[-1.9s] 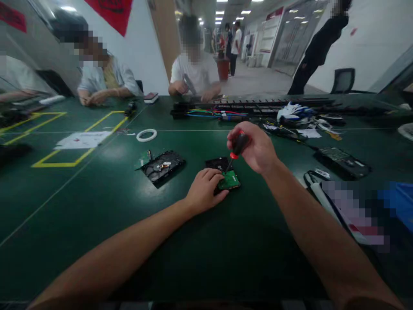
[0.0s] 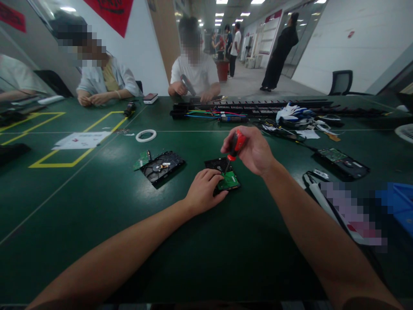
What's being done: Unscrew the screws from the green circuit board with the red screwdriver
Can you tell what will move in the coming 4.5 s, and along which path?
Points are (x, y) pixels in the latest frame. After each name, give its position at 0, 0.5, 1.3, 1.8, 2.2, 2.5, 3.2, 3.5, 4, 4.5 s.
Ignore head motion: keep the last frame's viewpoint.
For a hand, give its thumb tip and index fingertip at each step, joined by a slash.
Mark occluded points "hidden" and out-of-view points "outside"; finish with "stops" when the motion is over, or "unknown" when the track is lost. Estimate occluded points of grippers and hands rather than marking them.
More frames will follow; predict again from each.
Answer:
right hand: (240, 121)/(230, 138) (245, 117)/(228, 145) (243, 118)/(227, 143) (249, 112)/(230, 140) (247, 115)/(230, 140) (250, 113)/(230, 141) (243, 119)/(228, 143) (246, 115)/(230, 135) (248, 112)/(232, 137) (243, 120)/(228, 132)

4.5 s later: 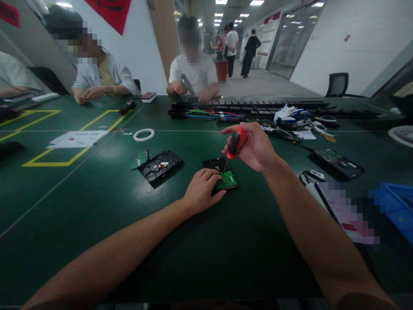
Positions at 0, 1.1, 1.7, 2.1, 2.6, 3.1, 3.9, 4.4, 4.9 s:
right hand: (242, 120)/(227, 132) (241, 119)/(232, 136) (240, 118)/(229, 137) (243, 115)/(232, 136) (238, 122)/(227, 139) (236, 122)/(230, 138) (239, 119)/(231, 142) (238, 120)/(229, 137) (238, 119)/(232, 142)

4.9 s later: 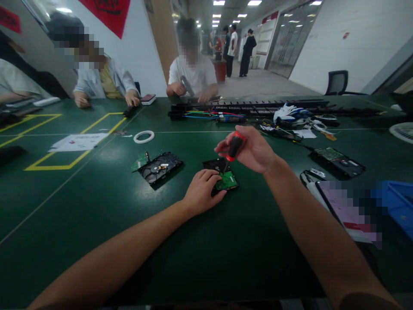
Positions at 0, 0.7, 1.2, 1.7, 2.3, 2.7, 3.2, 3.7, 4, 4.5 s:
right hand: (237, 119)/(231, 142) (236, 128)/(230, 144) (241, 116)/(230, 142) (238, 120)/(222, 140) (235, 127)/(226, 140) (240, 121)/(226, 139) (239, 119)/(227, 142) (245, 113)/(227, 140) (243, 115)/(230, 140) (239, 120)/(224, 138)

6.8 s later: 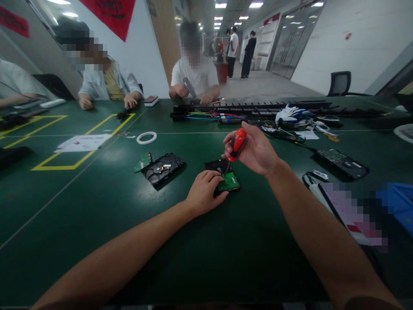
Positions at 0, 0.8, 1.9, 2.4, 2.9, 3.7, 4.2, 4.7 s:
right hand: (245, 117)/(229, 141) (236, 128)/(228, 143) (241, 121)/(230, 139) (238, 125)/(234, 140) (240, 123)/(234, 142) (236, 133)/(231, 144) (239, 129)/(227, 137) (243, 124)/(234, 141)

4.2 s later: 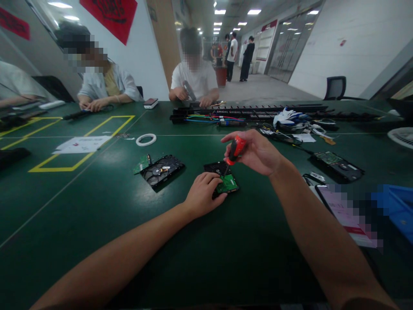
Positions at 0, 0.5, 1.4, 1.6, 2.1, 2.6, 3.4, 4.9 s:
right hand: (238, 132)/(226, 140) (242, 127)/(233, 143) (239, 128)/(233, 141) (239, 128)/(233, 143) (240, 129)/(229, 141) (242, 122)/(233, 143) (239, 128)/(225, 142) (242, 119)/(229, 146)

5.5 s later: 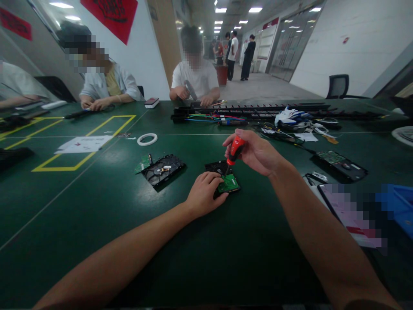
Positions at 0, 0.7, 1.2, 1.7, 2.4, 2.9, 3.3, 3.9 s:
right hand: (235, 127)/(227, 144) (234, 132)/(229, 141) (236, 130)/(232, 147) (235, 132)/(228, 154) (241, 123)/(231, 147) stops

